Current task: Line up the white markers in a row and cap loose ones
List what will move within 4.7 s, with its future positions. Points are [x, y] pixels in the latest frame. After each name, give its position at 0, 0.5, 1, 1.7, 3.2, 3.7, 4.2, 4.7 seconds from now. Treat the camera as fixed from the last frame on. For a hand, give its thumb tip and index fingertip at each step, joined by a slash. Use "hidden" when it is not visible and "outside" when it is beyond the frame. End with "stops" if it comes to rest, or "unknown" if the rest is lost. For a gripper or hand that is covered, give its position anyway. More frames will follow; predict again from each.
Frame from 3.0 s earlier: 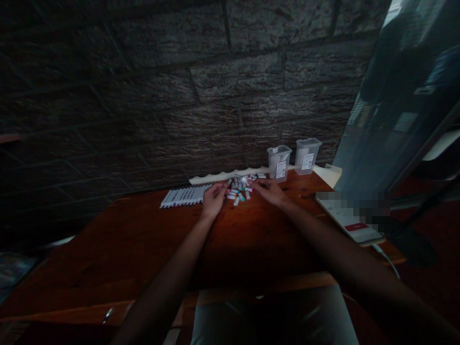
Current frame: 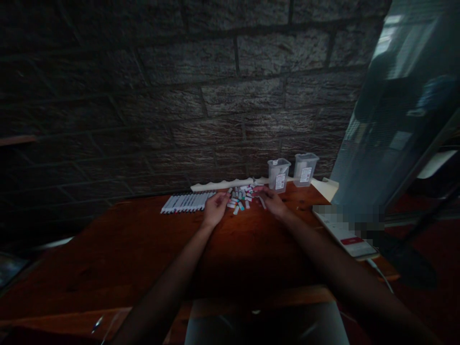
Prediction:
white marker: [257, 190] [266, 190] [267, 191] [271, 195] [234, 194] [233, 195] [227, 196] [220, 191]
right hand: [256, 191]/[253, 191] [256, 189]/[253, 187] [268, 178]/[265, 185] [276, 174]/[270, 188] [244, 203]/[247, 201] [251, 200]/[251, 198] [261, 197]/[257, 192] [252, 203]/[250, 200]

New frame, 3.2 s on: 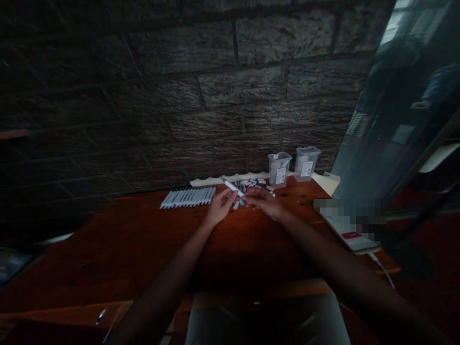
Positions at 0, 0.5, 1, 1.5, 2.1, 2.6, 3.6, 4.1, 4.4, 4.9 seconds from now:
white marker: [234, 189] [232, 190] [227, 191] [219, 186] [228, 193] [235, 192] [235, 193] [233, 193] [233, 192] [246, 197]
left hand: [238, 194]/[239, 194] [232, 189]/[232, 191] [228, 190]/[228, 189] [225, 185]/[228, 187] [224, 183]/[225, 183] [230, 187]/[231, 183] [232, 186]/[230, 190] [229, 186]/[226, 189] [228, 185]/[231, 192] [250, 204]/[251, 194]
right hand: [244, 198]/[247, 196] [251, 195]/[251, 193] [261, 192]/[257, 187] [252, 198]/[250, 195] [243, 201]/[240, 200] [246, 191]/[250, 207] [244, 196]/[245, 209] [249, 194]/[251, 203] [244, 195]/[246, 207] [251, 189]/[252, 202]

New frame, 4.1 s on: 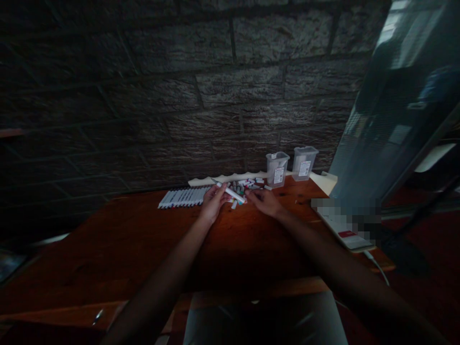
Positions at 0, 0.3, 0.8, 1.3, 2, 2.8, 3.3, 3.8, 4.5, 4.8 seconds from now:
white marker: [231, 193] [231, 192] [244, 197] [249, 198] [223, 191] [210, 191] [215, 196] stops
left hand: [227, 185]/[224, 189] [226, 185]/[229, 191] [247, 204]/[249, 194] [247, 203]/[250, 200] [227, 192]/[223, 188] [216, 194]/[210, 190] [217, 202]/[215, 198] [224, 197]/[219, 192] [218, 197]/[214, 195] [220, 199]/[218, 196]
right hand: [247, 193]/[249, 203] [242, 195]/[244, 207] [249, 189]/[250, 202] [251, 189]/[252, 201] [258, 182]/[260, 191] [257, 190]/[254, 187] [257, 194]/[256, 192] stops

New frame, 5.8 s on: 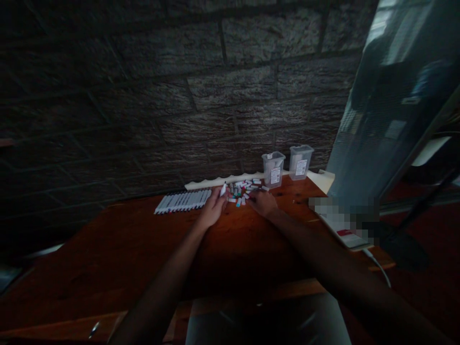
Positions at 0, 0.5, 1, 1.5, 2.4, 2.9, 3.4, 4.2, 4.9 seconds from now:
white marker: [223, 191] [225, 206] [225, 202] [229, 210] [229, 210] [229, 209] [228, 207] [225, 203] [226, 198]
left hand: [229, 193]/[230, 190] [228, 198]/[233, 198] [225, 194]/[229, 193] [231, 202]/[233, 201] [229, 202]/[231, 200] [229, 200]/[231, 197] [230, 201]/[229, 198] [230, 198]/[228, 194] [228, 193]/[226, 189]
right hand: [248, 200]/[249, 199] [254, 190]/[250, 188] [257, 199]/[255, 196] [254, 200]/[255, 199] [253, 196]/[249, 195] [253, 197]/[250, 195] [256, 198]/[252, 196] [249, 198]/[248, 197] [255, 199]/[251, 199]

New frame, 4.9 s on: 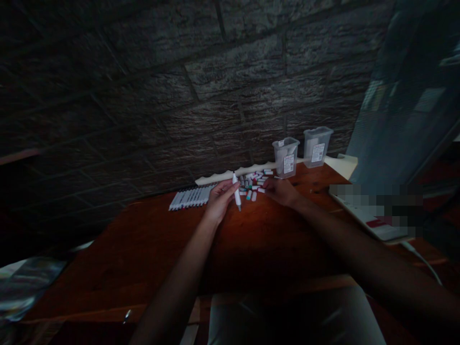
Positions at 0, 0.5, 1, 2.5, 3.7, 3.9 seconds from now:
white marker: [236, 191] [235, 190] [235, 191] [272, 158] [264, 187] [262, 188]
left hand: [239, 186]/[236, 182] [238, 184]/[235, 182] [237, 184]/[234, 181] [235, 182]/[233, 185] [252, 198]/[251, 192] [252, 198]/[250, 194]
right hand: [267, 191]/[263, 191] [263, 193]/[261, 190] [266, 192]/[265, 194] [265, 171]/[268, 170] [252, 196]/[254, 183] [251, 198]/[251, 185]

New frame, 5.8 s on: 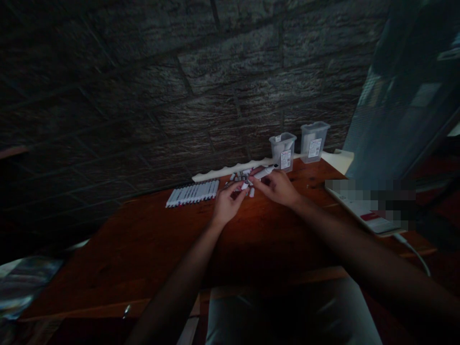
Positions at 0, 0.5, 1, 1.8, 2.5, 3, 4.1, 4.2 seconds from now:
white marker: [264, 173] [282, 158] [276, 161] [272, 164] stops
left hand: [248, 191]/[247, 184] [249, 191]/[247, 185] [242, 186]/[239, 185] [247, 187]/[247, 188] [241, 191]/[243, 186] [241, 194]/[241, 189] [242, 192]/[243, 194] [245, 196]/[246, 197]
right hand: [250, 181]/[249, 179] [271, 160]/[272, 165] [264, 167]/[268, 174] [261, 171]/[268, 179] stops

